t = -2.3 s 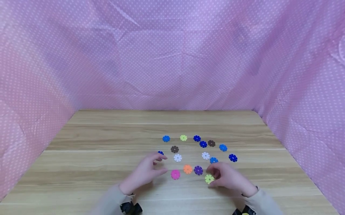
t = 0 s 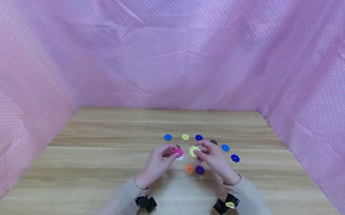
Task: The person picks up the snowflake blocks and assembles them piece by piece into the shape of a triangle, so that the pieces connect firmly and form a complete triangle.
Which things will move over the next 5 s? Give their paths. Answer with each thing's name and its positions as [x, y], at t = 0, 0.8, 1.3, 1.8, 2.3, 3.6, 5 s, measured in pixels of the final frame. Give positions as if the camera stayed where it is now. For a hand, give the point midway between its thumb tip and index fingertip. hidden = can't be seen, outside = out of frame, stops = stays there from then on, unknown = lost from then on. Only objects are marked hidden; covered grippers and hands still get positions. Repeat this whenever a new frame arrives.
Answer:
pink snowflake block: [178, 153] [180, 151] [181, 152] [182, 153] [182, 155] [176, 156] [166, 154]
yellow snowflake block: [195, 151] [190, 149] [190, 150] [189, 151] [189, 155] [183, 155] [173, 153]
right hand: [193, 151] [189, 148] [188, 149] [188, 150] [189, 155] [183, 156] [213, 162]

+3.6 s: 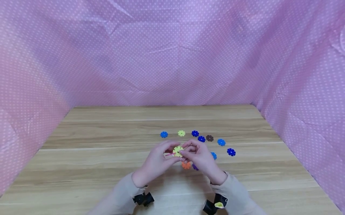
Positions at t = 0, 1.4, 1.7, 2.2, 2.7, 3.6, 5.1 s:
pink snowflake block: [172, 153] [161, 151] [160, 152] [160, 152] [162, 152] [165, 152] [167, 156]
yellow snowflake block: [178, 152] [169, 150] [168, 151] [168, 151] [169, 151] [173, 152] [174, 156]
light blue snowflake block: [213, 156] [212, 155] [212, 155] [212, 155] [204, 150] [184, 152] [182, 155]
left hand: [182, 153] [172, 152] [171, 152] [171, 152] [172, 152] [175, 153] [176, 157]
right hand: [179, 152] [209, 157] [210, 159] [211, 158] [203, 152] [183, 154] [181, 156]

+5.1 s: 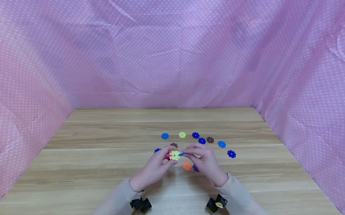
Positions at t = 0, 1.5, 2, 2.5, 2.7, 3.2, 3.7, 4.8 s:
pink snowflake block: [168, 156] [163, 154] [159, 153] [155, 152] [154, 153] [155, 153] [156, 153] [160, 154]
yellow snowflake block: [175, 156] [170, 153] [167, 152] [162, 152] [162, 151] [163, 152] [164, 153] [167, 154]
light blue snowflake block: [182, 154] [179, 153] [174, 152] [170, 151] [170, 151] [171, 152] [172, 152] [176, 154]
purple snowflake block: [196, 168] [196, 168] [196, 168] [196, 168] [197, 167] [197, 166] [197, 164] [187, 155]
left hand: [177, 157] [174, 154] [170, 154] [165, 153] [165, 153] [166, 154] [167, 154] [170, 155]
right hand: [182, 156] [188, 152] [193, 157] [195, 165] [195, 166] [195, 169] [194, 169] [186, 155]

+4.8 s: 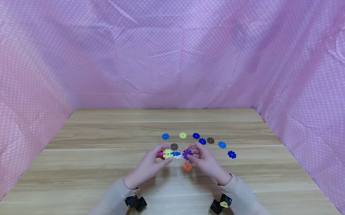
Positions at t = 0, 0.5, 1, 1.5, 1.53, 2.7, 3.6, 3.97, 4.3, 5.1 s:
pink snowflake block: [161, 154] [162, 154] [162, 155] [162, 155] [162, 155] [161, 157] [150, 154] [146, 153] stops
yellow snowflake block: [168, 153] [169, 154] [169, 154] [168, 154] [168, 154] [168, 156] [157, 153] [153, 152] stops
light blue snowflake block: [176, 153] [177, 153] [177, 153] [176, 153] [176, 154] [175, 156] [165, 152] [160, 152] stops
purple snowflake block: [188, 155] [186, 154] [185, 154] [184, 154] [184, 154] [183, 156] [172, 152] [168, 151] stops
left hand: [171, 155] [173, 155] [173, 155] [174, 155] [174, 155] [173, 158] [161, 154] [156, 153] stops
right hand: [186, 155] [186, 155] [184, 153] [183, 155] [183, 155] [181, 156] [184, 159] [183, 164] [182, 167] [183, 169]

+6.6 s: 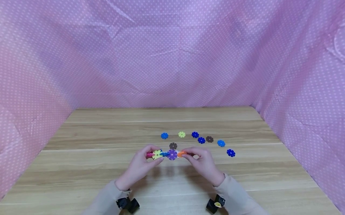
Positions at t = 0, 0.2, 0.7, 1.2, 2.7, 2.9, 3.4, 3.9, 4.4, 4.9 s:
pink snowflake block: [150, 155] [150, 155] [151, 155] [152, 156] hidden hidden [155, 154] [170, 128] [166, 127] [165, 126]
yellow snowflake block: [157, 155] [158, 154] [158, 155] [159, 156] [161, 159] [161, 158] [160, 155] [173, 133] [168, 134] [166, 133]
light blue snowflake block: [165, 154] [165, 154] [166, 154] [167, 155] [168, 157] [168, 157] [168, 155] [177, 139] [171, 140] [168, 140]
purple snowflake block: [172, 155] [172, 154] [173, 155] [174, 156] [176, 158] [176, 158] [175, 157] [180, 146] [173, 148] [169, 148]
orange snowflake block: [182, 154] [182, 154] [182, 154] [182, 155] [184, 158] [184, 158] [183, 157] [183, 153] [174, 154] [169, 155]
left hand: [161, 156] [161, 157] [161, 156] [163, 157] [171, 159] [172, 159] [169, 156] [160, 141] [168, 146] [165, 146]

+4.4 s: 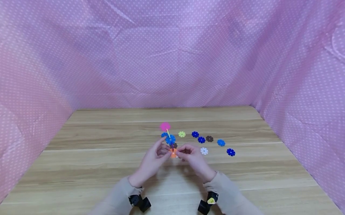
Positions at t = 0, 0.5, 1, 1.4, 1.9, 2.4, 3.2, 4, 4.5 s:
orange snowflake block: [174, 153] [169, 154] [167, 154] [167, 155] [168, 154] [168, 153] [170, 154] [173, 157] [172, 159]
white snowflake block: [204, 151] [204, 151] [204, 151] [203, 150] [203, 149] [194, 148] [180, 153] [182, 157] [180, 159]
right hand: [174, 154] [177, 153] [200, 148] [201, 152] [199, 153] [192, 150] [179, 155] [179, 158] [177, 160]

